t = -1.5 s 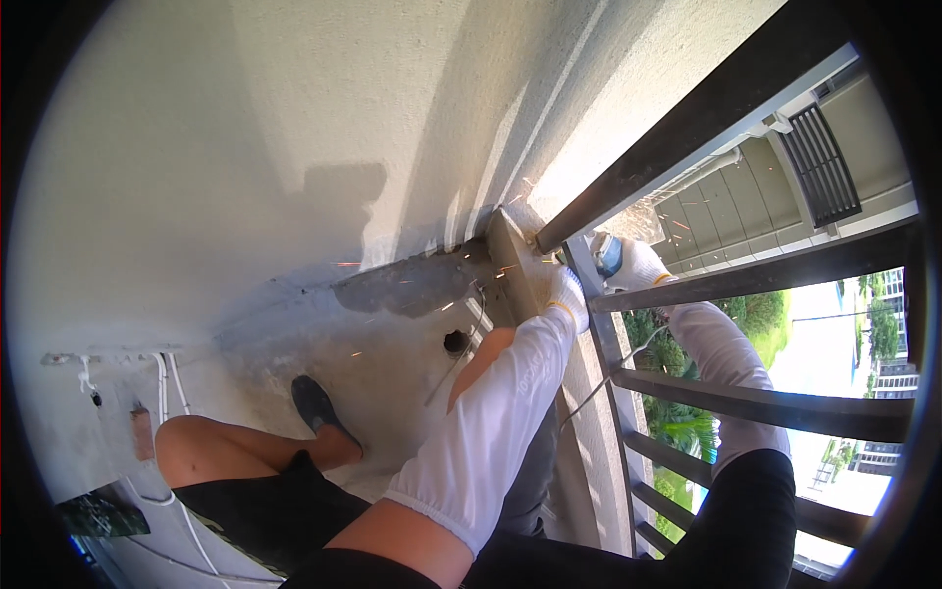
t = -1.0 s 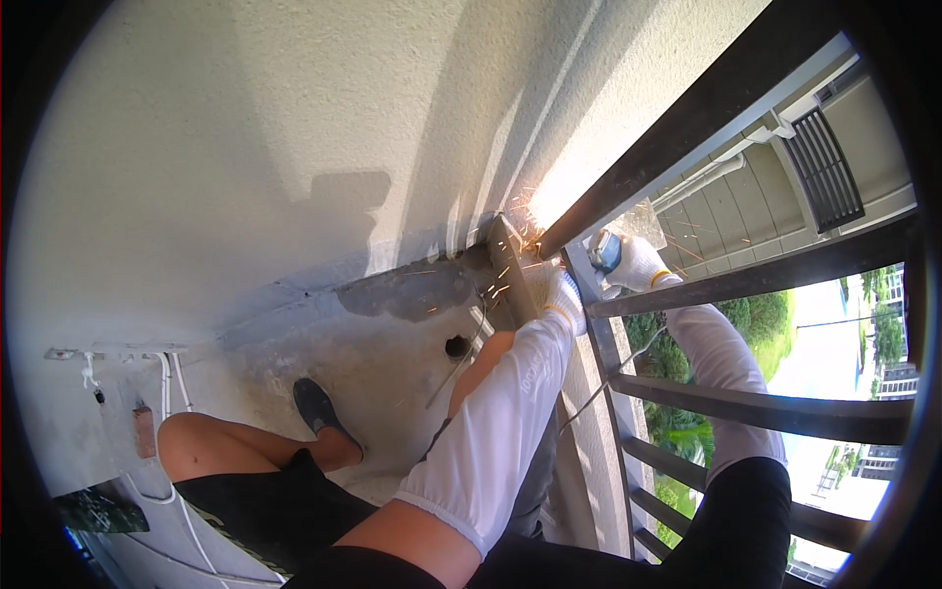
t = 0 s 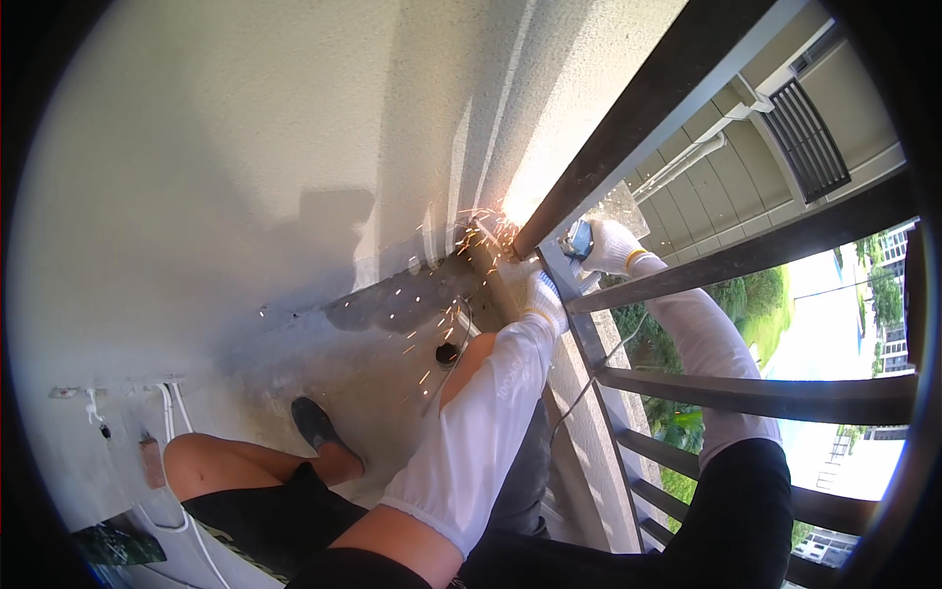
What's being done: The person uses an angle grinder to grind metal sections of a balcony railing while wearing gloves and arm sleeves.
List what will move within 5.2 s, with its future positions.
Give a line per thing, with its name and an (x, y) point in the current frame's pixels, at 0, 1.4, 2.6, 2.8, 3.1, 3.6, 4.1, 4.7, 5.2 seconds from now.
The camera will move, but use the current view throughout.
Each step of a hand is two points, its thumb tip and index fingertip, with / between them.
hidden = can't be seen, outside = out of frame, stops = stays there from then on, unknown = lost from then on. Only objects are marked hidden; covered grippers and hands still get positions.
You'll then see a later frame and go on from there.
blue angle grinder: (577, 239) (577, 231) (567, 226) (566, 226) (573, 224) (580, 229) (566, 226) (549, 216) (543, 213)
left hand: (532, 253)/(553, 240) (551, 253)/(565, 243) (533, 253)/(555, 239) (531, 255)/(554, 240) (539, 253)/(564, 239) (546, 247)/(571, 238) (527, 246)/(549, 237) (525, 246)/(551, 233) (517, 244)/(536, 230)
right hand: (572, 256)/(571, 231) (586, 252)/(585, 225) (578, 246)/(576, 218) (578, 244)/(577, 218) (584, 244)/(585, 220) (584, 241)/(585, 217) (572, 237)/(567, 209) (566, 234)/(564, 210) (559, 236)/(553, 211)

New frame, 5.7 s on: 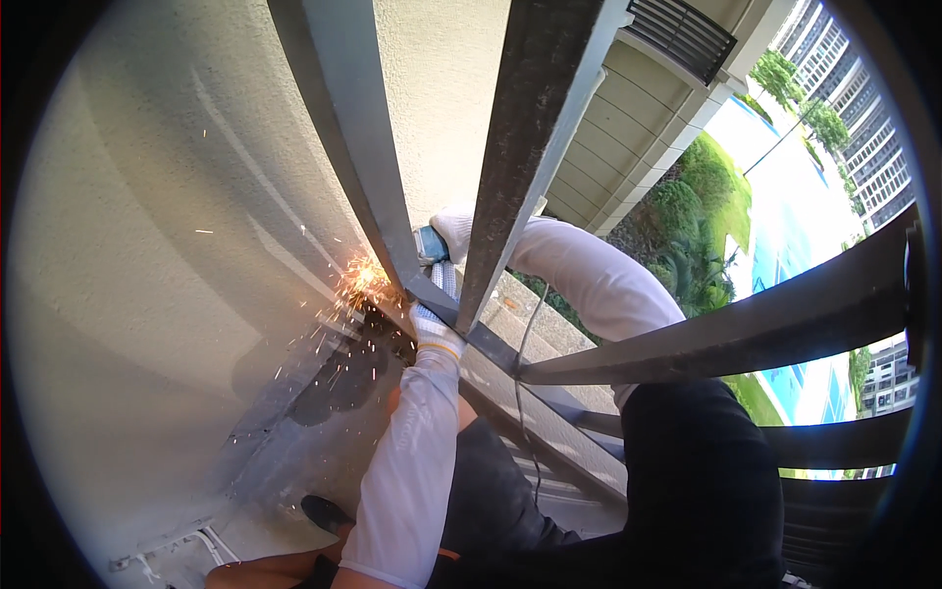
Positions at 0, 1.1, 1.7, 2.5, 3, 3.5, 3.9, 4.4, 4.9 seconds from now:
blue angle grinder: (430, 244) (440, 246) (448, 246) (472, 203) (570, 174) (641, 234) (620, 278) (544, 343) outside
left hand: (419, 283)/(437, 262) (424, 281)/(445, 258) (431, 282)/(443, 260) (440, 279)/(450, 272) (472, 278)/(477, 279) (449, 287)/(462, 291) (575, 387)/(556, 337) (528, 444)/(516, 412) outside
right hand: (461, 261)/(445, 241) (459, 259)/(439, 242) (463, 259)/(431, 239) (466, 220)/(481, 216) (547, 199)/(552, 170) (635, 203)/(632, 210) (608, 274)/(604, 258) (614, 396)/(575, 395) outside/(434, 552)

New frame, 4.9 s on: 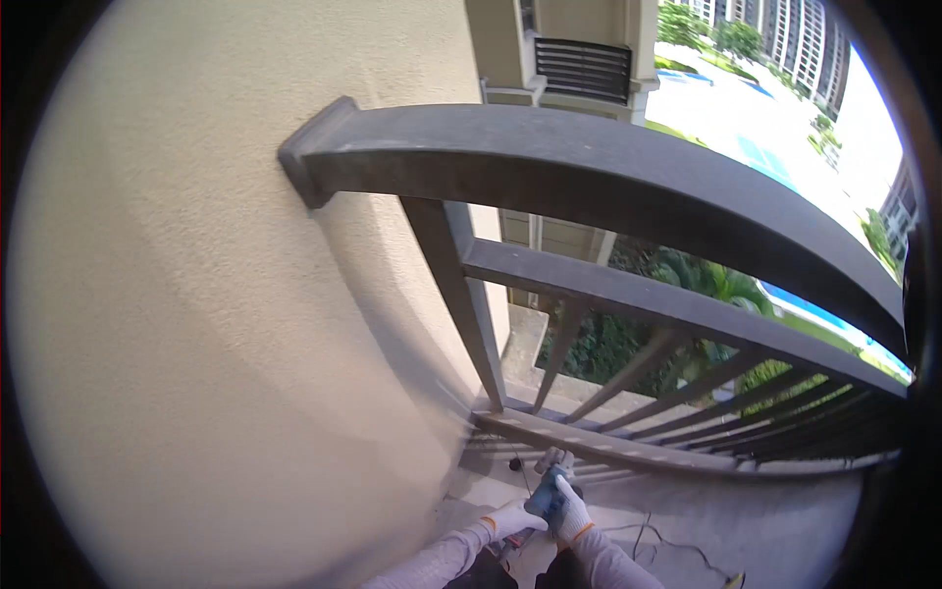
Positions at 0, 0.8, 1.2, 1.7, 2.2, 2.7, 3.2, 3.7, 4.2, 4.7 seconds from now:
blue angle grinder: (549, 489) outside hidden hidden (797, 513) (768, 502) (753, 486) (738, 469) (730, 462) (729, 456)
thin white stick: hidden hidden hidden (750, 432) (750, 432) (747, 439) (737, 448) hidden hidden hidden
left hand: (545, 524)/(539, 514) outside unknown
right hand: (561, 476)/(547, 472) outside/(685, 586) unknown

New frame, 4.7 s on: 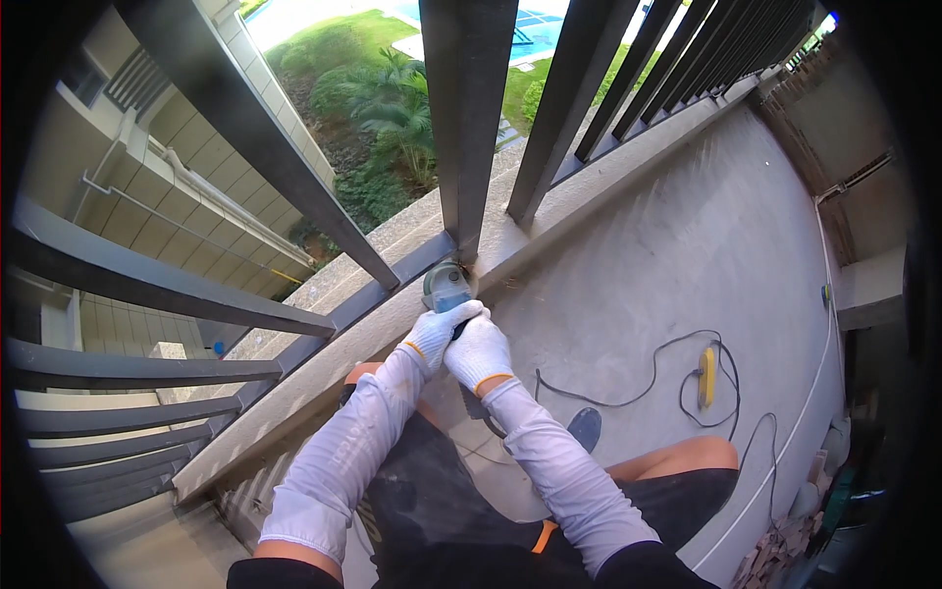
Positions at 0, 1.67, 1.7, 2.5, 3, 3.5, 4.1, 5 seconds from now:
blue angle grinder: (452, 299) (507, 323) (507, 323) (490, 317) (455, 300) (450, 296) (450, 295) (440, 289)
left hand: (476, 303)/(481, 306) (456, 286)/(507, 279) (456, 286)/(507, 280) (454, 301)/(502, 308) (476, 304)/(481, 306) (475, 300)/(479, 303) (476, 298)/(479, 301) (458, 291)/(457, 293)
right hand: (452, 332)/(475, 322) (491, 345)/(492, 335) (491, 346)/(492, 336) (484, 347)/(511, 333) (466, 326)/(482, 320) (463, 322)/(479, 316) (462, 320)/(477, 315) (437, 323)/(457, 310)

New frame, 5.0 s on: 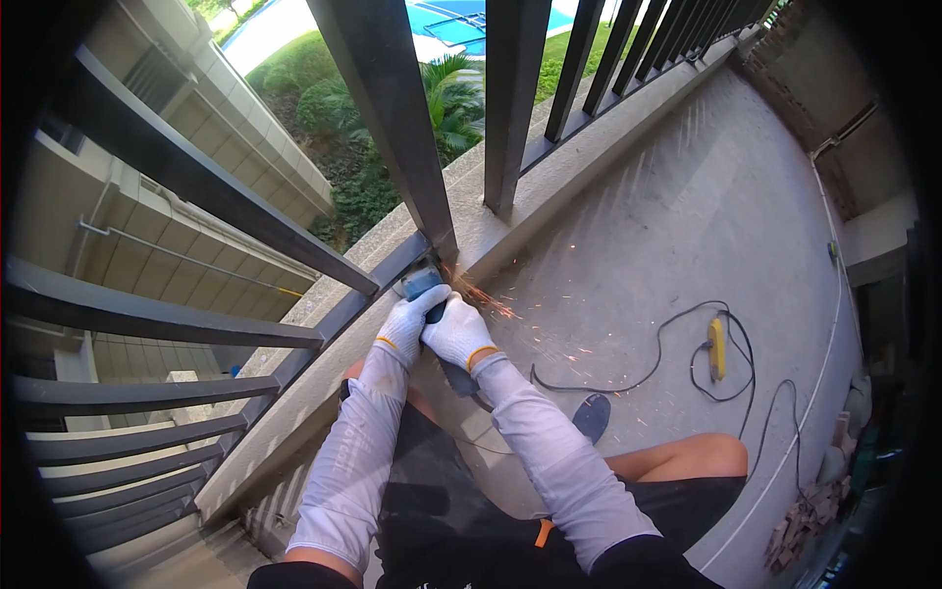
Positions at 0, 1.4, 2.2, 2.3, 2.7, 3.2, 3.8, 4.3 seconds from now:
blue angle grinder: (425, 289) (421, 281) (420, 283) (422, 281) (421, 282) (442, 288) (492, 282) (482, 282)
left hand: (442, 289)/(444, 291) (444, 283)/(446, 288) (442, 288)/(442, 290) (443, 288)/(443, 289) (444, 287)/(442, 289) (475, 303)/(478, 301) (521, 276)/(520, 285) (509, 274)/(509, 284)
right hand: (425, 323)/(446, 308) (426, 316)/(446, 300) (424, 315)/(442, 307) (424, 316)/(442, 307) (421, 317)/(441, 305) (451, 320)/(471, 307) (501, 317)/(513, 300) (495, 315)/(505, 304)

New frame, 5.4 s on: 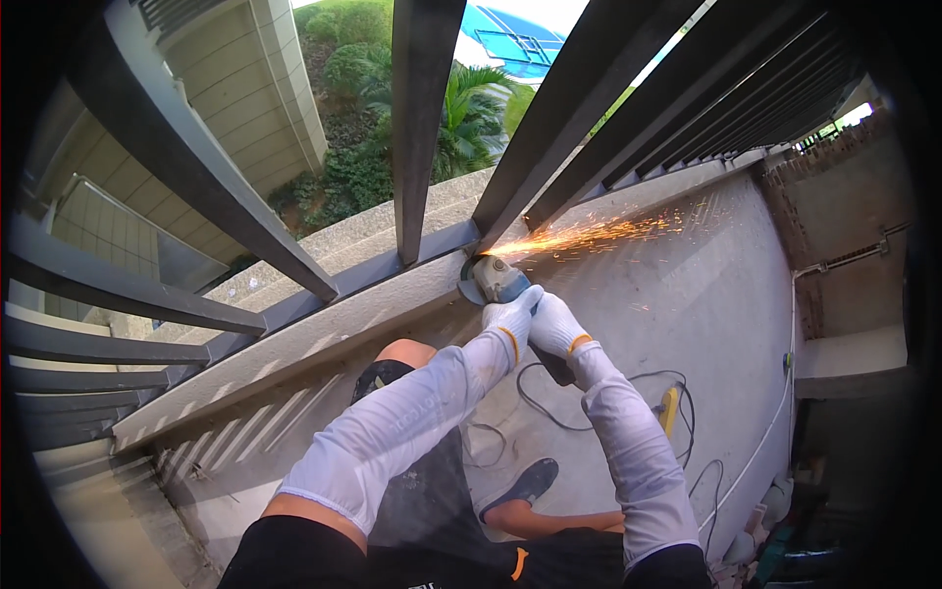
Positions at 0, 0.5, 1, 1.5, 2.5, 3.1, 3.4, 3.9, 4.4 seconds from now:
blue angle grinder: (505, 286) (502, 285) (499, 283) (498, 281) (518, 277) (525, 269) (528, 262) (527, 259) (523, 256)
left hand: (537, 287)/(522, 299) (534, 286)/(517, 300) (530, 285)/(518, 298) (531, 285)/(518, 295) (547, 286)/(533, 298) (554, 275)/(541, 286) (558, 268)/(548, 277) (555, 260)/(546, 270) (550, 256)/(546, 267)
right hand: (513, 316)/(521, 310) (512, 313)/(519, 307) (508, 315)/(515, 305) (505, 314)/(514, 304) (519, 311)/(531, 305) (527, 302)/(540, 294) (533, 293)/(543, 285) (531, 289)/(540, 279) (527, 287)/(534, 276)

